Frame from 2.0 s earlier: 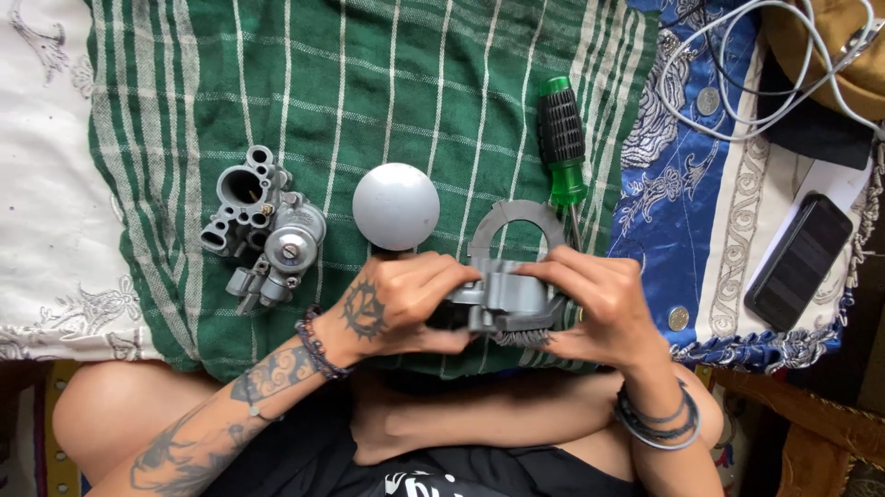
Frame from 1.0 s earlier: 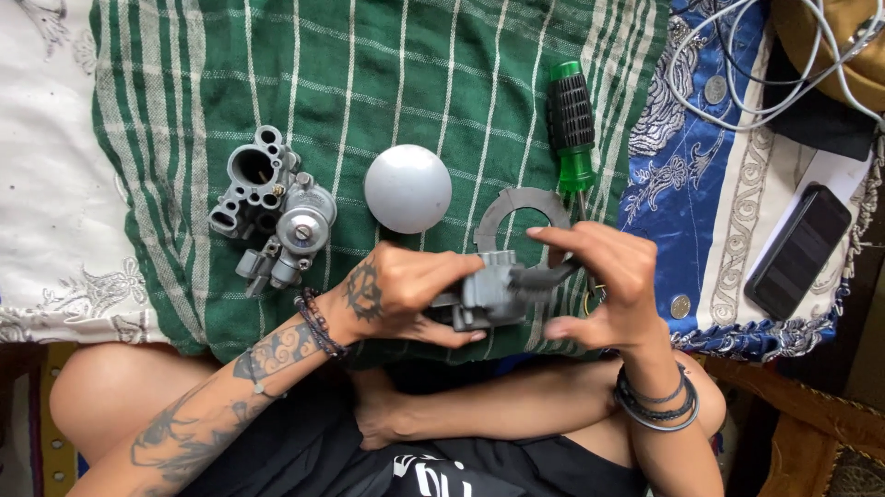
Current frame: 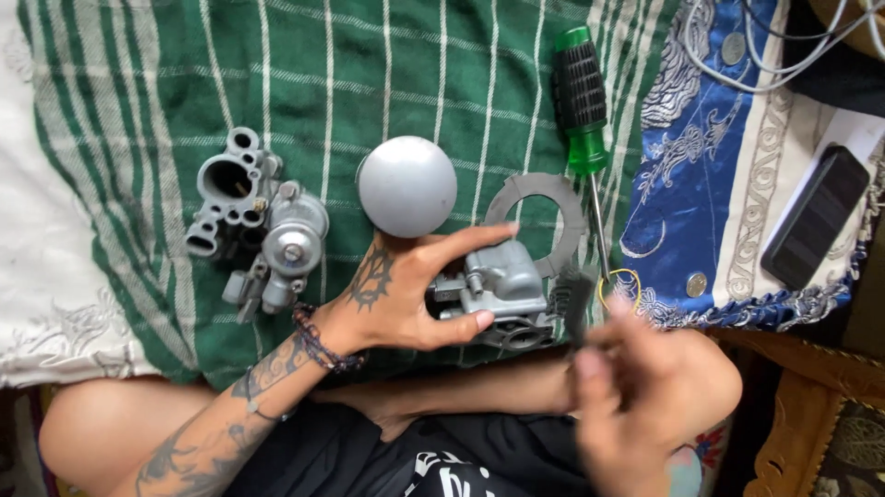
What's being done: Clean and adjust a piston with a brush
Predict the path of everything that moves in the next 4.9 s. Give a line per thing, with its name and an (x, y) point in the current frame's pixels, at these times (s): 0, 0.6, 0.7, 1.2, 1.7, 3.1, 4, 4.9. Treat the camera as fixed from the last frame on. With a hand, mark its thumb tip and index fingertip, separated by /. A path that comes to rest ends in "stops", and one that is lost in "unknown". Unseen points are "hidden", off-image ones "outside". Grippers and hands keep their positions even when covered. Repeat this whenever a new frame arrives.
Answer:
grey metal carburetor with oval flange: (501, 291) (508, 299) (507, 297) (509, 297) (511, 293) (516, 289) (511, 303) (514, 306)
dark grey long-handled brush: (578, 324) (515, 370) (514, 363) (528, 352) (521, 349) (545, 343) (612, 336) (622, 347)
left hand: (491, 313)/(507, 235) (497, 290)/(517, 239) (497, 295)/(519, 242) (498, 285)/(519, 231) (501, 286)/(522, 237) (509, 278)/(524, 228) (481, 291)/(524, 251) (499, 298)/(523, 256)
right hand: (584, 349)/(616, 301) (510, 386)/(539, 359) (507, 386)/(539, 360) (514, 366)/(557, 336) (515, 371)/(559, 340) (530, 365)/(565, 335) (576, 330)/(563, 323) (579, 341)/(571, 329)

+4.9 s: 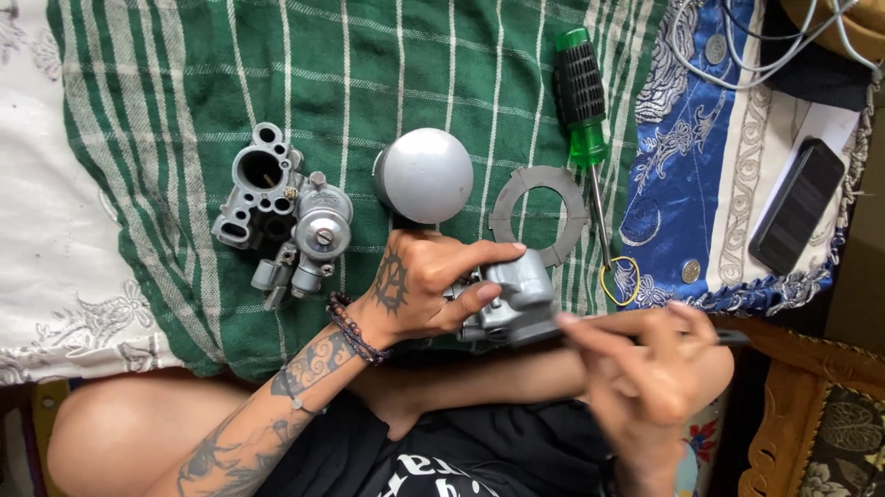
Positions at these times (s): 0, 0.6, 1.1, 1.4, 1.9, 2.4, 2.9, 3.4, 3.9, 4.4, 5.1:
grey metal carburetor with oval flange: (512, 298) (511, 297) (512, 303) (504, 302) (504, 287) (510, 272) (528, 275) stops
dark grey long-handled brush: (615, 334) (624, 333) (660, 333) (683, 314) (666, 302) (674, 282) (540, 335) (512, 357) (550, 333) (480, 374) (526, 354)
left hand: (498, 290)/(518, 251) (496, 297)/(518, 249) (478, 303)/(520, 252) (483, 311)/(519, 257) (469, 236)/(506, 231) (470, 226)/(506, 215) (524, 266)/(525, 220) (519, 252)/(526, 220) stops
right hand: (574, 331)/(567, 319) (590, 326)/(573, 311) (613, 330)/(568, 319) (582, 324)/(546, 304) (599, 291)/(564, 275) (655, 277)/(666, 265) (522, 357)/(569, 325) (504, 355)/(535, 320) (533, 352)/(567, 322) (471, 376)/(482, 341) (507, 347)/(535, 321)

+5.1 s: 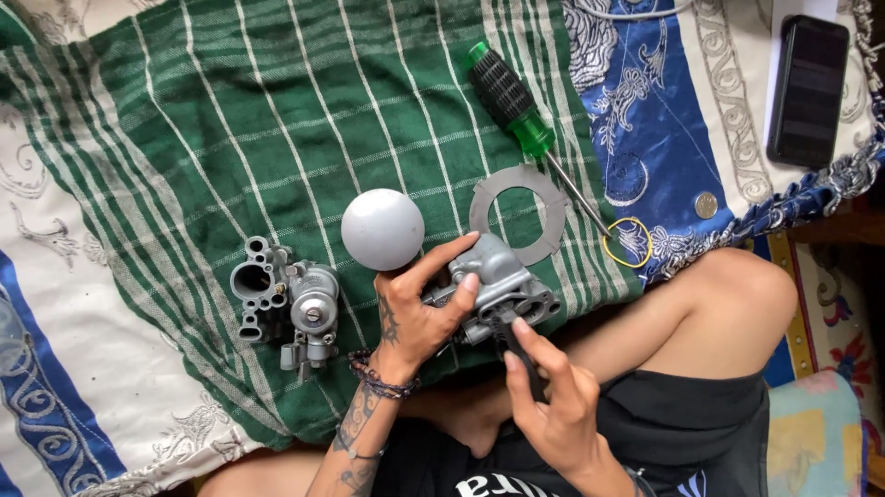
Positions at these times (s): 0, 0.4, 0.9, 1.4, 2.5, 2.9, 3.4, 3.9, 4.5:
grey metal carburetor with oval flange: (496, 289) (496, 290) (496, 291) (498, 291) (495, 288) (498, 293) (500, 296) (503, 308) (501, 309)
dark grey long-handled brush: (526, 362) (535, 339) (524, 343) (515, 368) (529, 330) (603, 285) (620, 273) (607, 251) (591, 228)
left hand: (470, 275)/(474, 243) (470, 275)/(473, 242) (470, 277)/(473, 243) (455, 263)/(474, 242) (455, 263)/(475, 241) (466, 273)/(482, 246) (467, 280)/(485, 249) (459, 287)/(481, 240) (439, 296)/(460, 228)
right hand: (508, 359)/(523, 328) (527, 348)/(549, 312) (514, 352)/(534, 321) (508, 357)/(524, 324) (518, 351)/(533, 307) (527, 315)/(536, 290) (529, 312)/(544, 292) (517, 297)/(530, 281) (491, 273)/(518, 262)

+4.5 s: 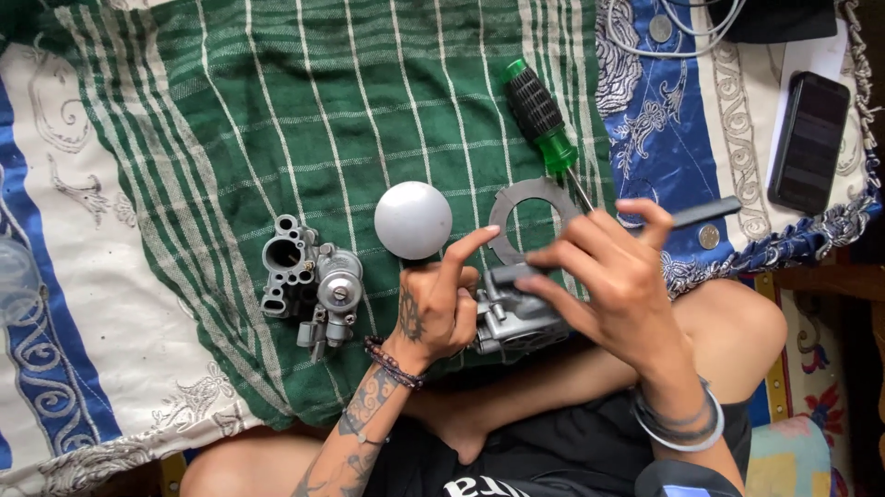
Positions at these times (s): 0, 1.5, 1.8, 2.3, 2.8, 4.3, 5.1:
grey metal carburetor with oval flange: (517, 311) (509, 293) (509, 290) (506, 292) (504, 288) (509, 281) (509, 283)
dark grey long-handled brush: (615, 240) (545, 360) (565, 351) (574, 369) (532, 345) (538, 356) (533, 355)
left hand: (457, 293)/(487, 229) (447, 268)/(482, 248) (446, 266)/(480, 246) (445, 268)/(479, 248) (445, 269)/(478, 244) stops
right hand: (516, 273)/(541, 266) (521, 350)/(531, 334) (544, 336)/(557, 329) (538, 356)/(548, 347) (519, 337)/(533, 318) (526, 349)/(532, 335) (519, 355)/(524, 335)

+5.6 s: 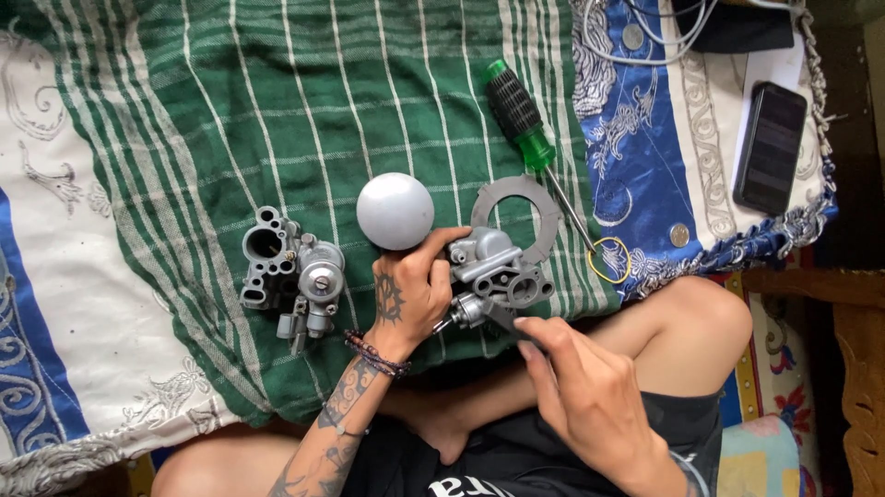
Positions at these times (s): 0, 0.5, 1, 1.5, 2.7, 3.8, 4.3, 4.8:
dark grey long-handled brush: (531, 340) (522, 326) (535, 338) (597, 349) (623, 290) (553, 298) (542, 332) (568, 297)
right hand: (529, 345)/(523, 316) (544, 347)/(487, 303) (569, 366)/(502, 314) (610, 382)/(546, 318) (592, 290)/(585, 267) (521, 299)/(515, 278) (514, 326)/(509, 308) (547, 297)/(547, 271)

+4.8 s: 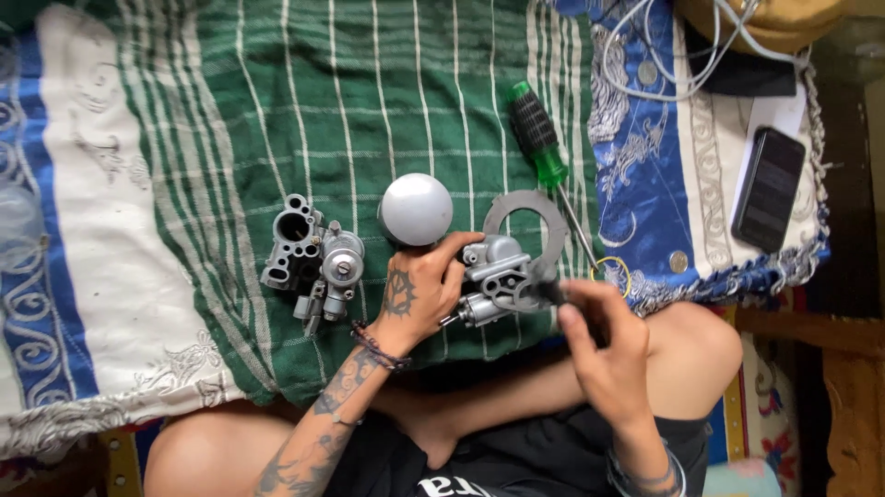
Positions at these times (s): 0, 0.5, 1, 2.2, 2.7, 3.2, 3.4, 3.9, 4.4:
grey metal carburetor with oval flange: (495, 279) (480, 278) (480, 278) (480, 278) (480, 278) (504, 271) (495, 264) (513, 322) (488, 331)
dark grey long-handled brush: (578, 309) (542, 269) (544, 259) (574, 231) (569, 257) (593, 264) (573, 265) (567, 287) (563, 262)
left hand: (445, 260)/(477, 238) (491, 360)/(502, 293) (525, 373)/(520, 300) (458, 361)/(474, 249) unknown
right hand: (558, 308)/(559, 284) (519, 278)/(522, 257) (529, 276)/(529, 252) (545, 283)/(548, 222) (510, 336)/(510, 250) (528, 300)/(516, 245) (529, 278)/(506, 234) (523, 271)/(504, 277) (579, 331)/(532, 231)

